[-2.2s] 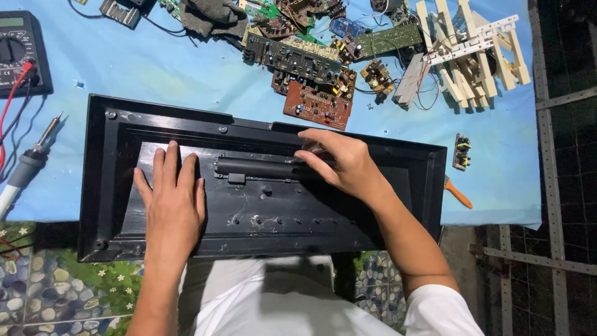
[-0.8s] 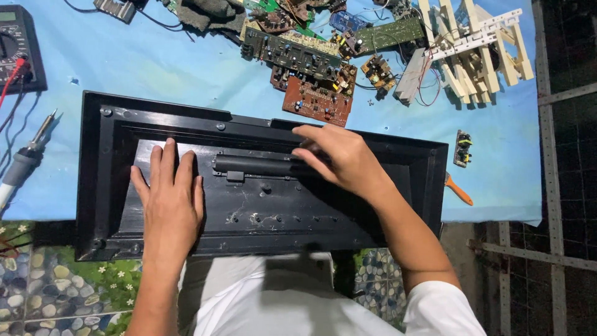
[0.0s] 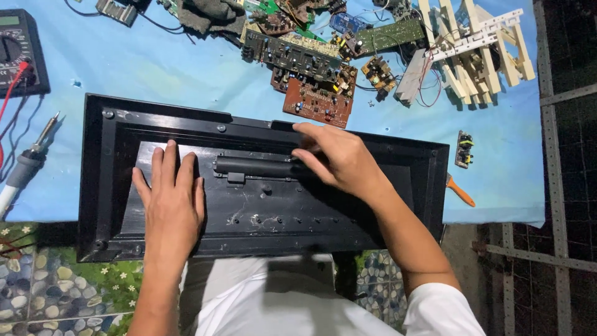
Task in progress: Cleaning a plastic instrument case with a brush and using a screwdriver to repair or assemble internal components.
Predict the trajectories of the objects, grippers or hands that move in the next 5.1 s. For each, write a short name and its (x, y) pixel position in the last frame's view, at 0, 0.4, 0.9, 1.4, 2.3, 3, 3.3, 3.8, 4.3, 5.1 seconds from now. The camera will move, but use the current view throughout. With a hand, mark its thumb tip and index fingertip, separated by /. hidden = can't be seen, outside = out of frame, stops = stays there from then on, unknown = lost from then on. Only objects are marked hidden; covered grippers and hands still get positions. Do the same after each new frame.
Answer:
small metal screwdriver: (307, 149) (308, 150) (307, 149) (311, 150) (302, 149) (302, 148) (303, 145) (308, 137) (315, 130) (426, 59)
left hand: (200, 178)/(193, 155) (201, 178)/(193, 154) (201, 177)/(193, 153) (201, 176)/(195, 153) (199, 177)/(191, 153) (199, 174)/(192, 150) (197, 178)/(188, 153) (196, 173)/(185, 147) (192, 167)/(181, 142) (187, 167)/(175, 146)
right hand: (298, 152)/(295, 127) (300, 155)/(294, 127) (300, 150)/(299, 127) (304, 150)/(302, 136) (300, 151)/(291, 133) (301, 156)/(290, 128) (300, 155)/(290, 119) (306, 142)/(300, 116) (310, 134)/(306, 102) (422, 52)/(435, 26)

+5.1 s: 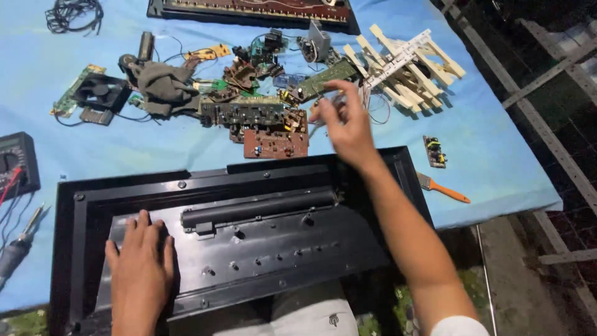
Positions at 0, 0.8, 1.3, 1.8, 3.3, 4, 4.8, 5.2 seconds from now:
small metal screwdriver: (328, 106) (344, 131) (345, 131) (307, 193) (289, 209) stops
left hand: (169, 243)/(158, 228) (172, 245)/(166, 226) (172, 243)/(164, 223) (169, 241)/(162, 220) (170, 244)/(161, 222) (169, 246)/(161, 220) (180, 243)/(169, 206) (246, 239)/(242, 213)
right hand: (323, 103)/(324, 84) (335, 140)/(333, 131) (336, 136)/(337, 134) (282, 210)/(272, 198) (265, 231)/(257, 219) (261, 229)/(261, 224) (268, 229)/(257, 217) (270, 228)/(253, 218)

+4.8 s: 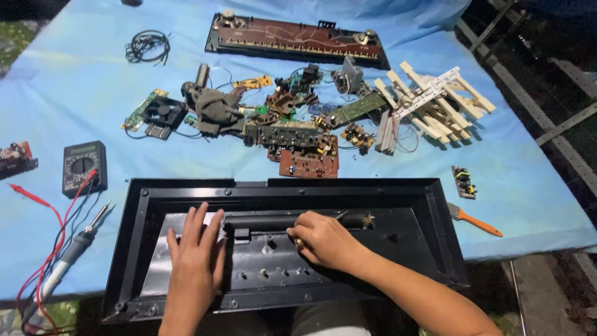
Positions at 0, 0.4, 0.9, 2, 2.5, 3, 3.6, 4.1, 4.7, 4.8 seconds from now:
small metal screwdriver: (322, 230) (322, 227) (337, 217) (327, 227) (324, 208) (304, 210) (300, 211) (299, 209) (292, 213) (292, 213)
left hand: (225, 248)/(221, 213) (281, 251)/(279, 226) (279, 253)/(281, 229) (279, 255)/(284, 234) stops
right hand: (302, 244)/(293, 231) (304, 243)/(289, 232) (302, 241)/(289, 229) (310, 244)/(289, 229) (318, 213)/(312, 200) (300, 206)/(295, 188) (296, 206)/(291, 188) (298, 201)/(293, 185) (287, 215)/(280, 195) (288, 214)/(277, 195)

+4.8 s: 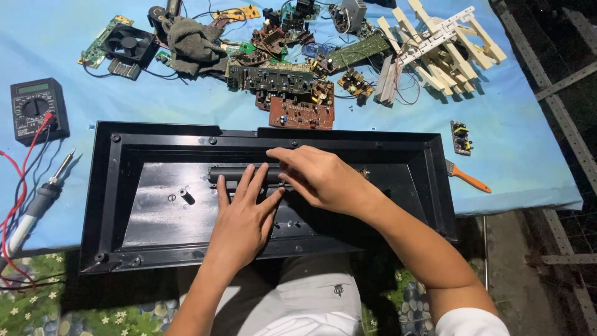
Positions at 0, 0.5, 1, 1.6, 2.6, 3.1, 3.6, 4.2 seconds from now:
right hand: (282, 172)/(270, 150) (281, 174)/(275, 158) (282, 172)/(288, 168) (282, 174)/(291, 170) (284, 170)/(292, 163) (284, 174)/(290, 168) (283, 171)/(292, 163) (281, 178)/(278, 169)

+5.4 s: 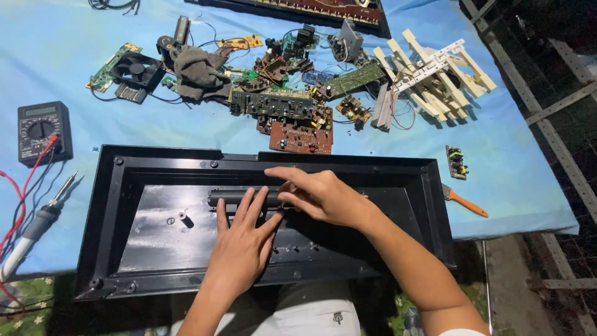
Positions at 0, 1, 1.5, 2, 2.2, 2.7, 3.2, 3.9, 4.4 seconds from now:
small metal screwdriver: (288, 194) (342, 118) (337, 132) (334, 134) (333, 136) (333, 137) (327, 140) (337, 132) (365, 142)
left hand: (271, 238)/(276, 213) (244, 242)/(245, 207) (207, 237)/(191, 204) (208, 239)/(199, 218) (209, 239)/(200, 218) (210, 239)/(203, 219) stops
right hand: (284, 200)/(270, 171) (344, 125)/(336, 119) (328, 151)/(331, 142) (328, 152)/(328, 147) (330, 154)/(329, 147) (326, 155)/(322, 148) (324, 160)/(321, 155) (323, 155)/(328, 144) (354, 160)/(359, 153)

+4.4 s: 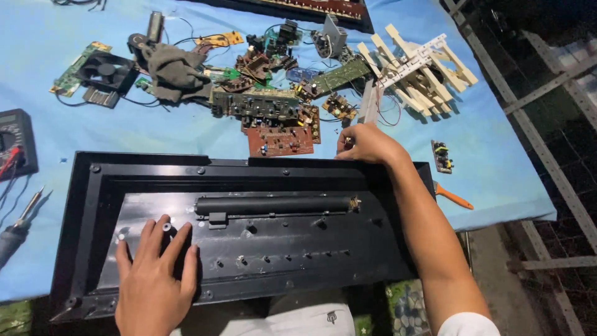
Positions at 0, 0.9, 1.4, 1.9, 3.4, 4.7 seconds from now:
small metal screwdriver: (350, 141) (367, 131) (361, 132) (349, 125) (217, 136) (216, 140)
left hand: (191, 253)/(187, 229) (192, 256)/(189, 233) (188, 253)/(184, 232) (185, 255)/(179, 235) stops
right hand: (339, 160)/(345, 153) (341, 133)/(341, 129) (339, 133)/(340, 131) (338, 132)/(337, 128) (215, 150)/(220, 145) (207, 157)/(205, 152)

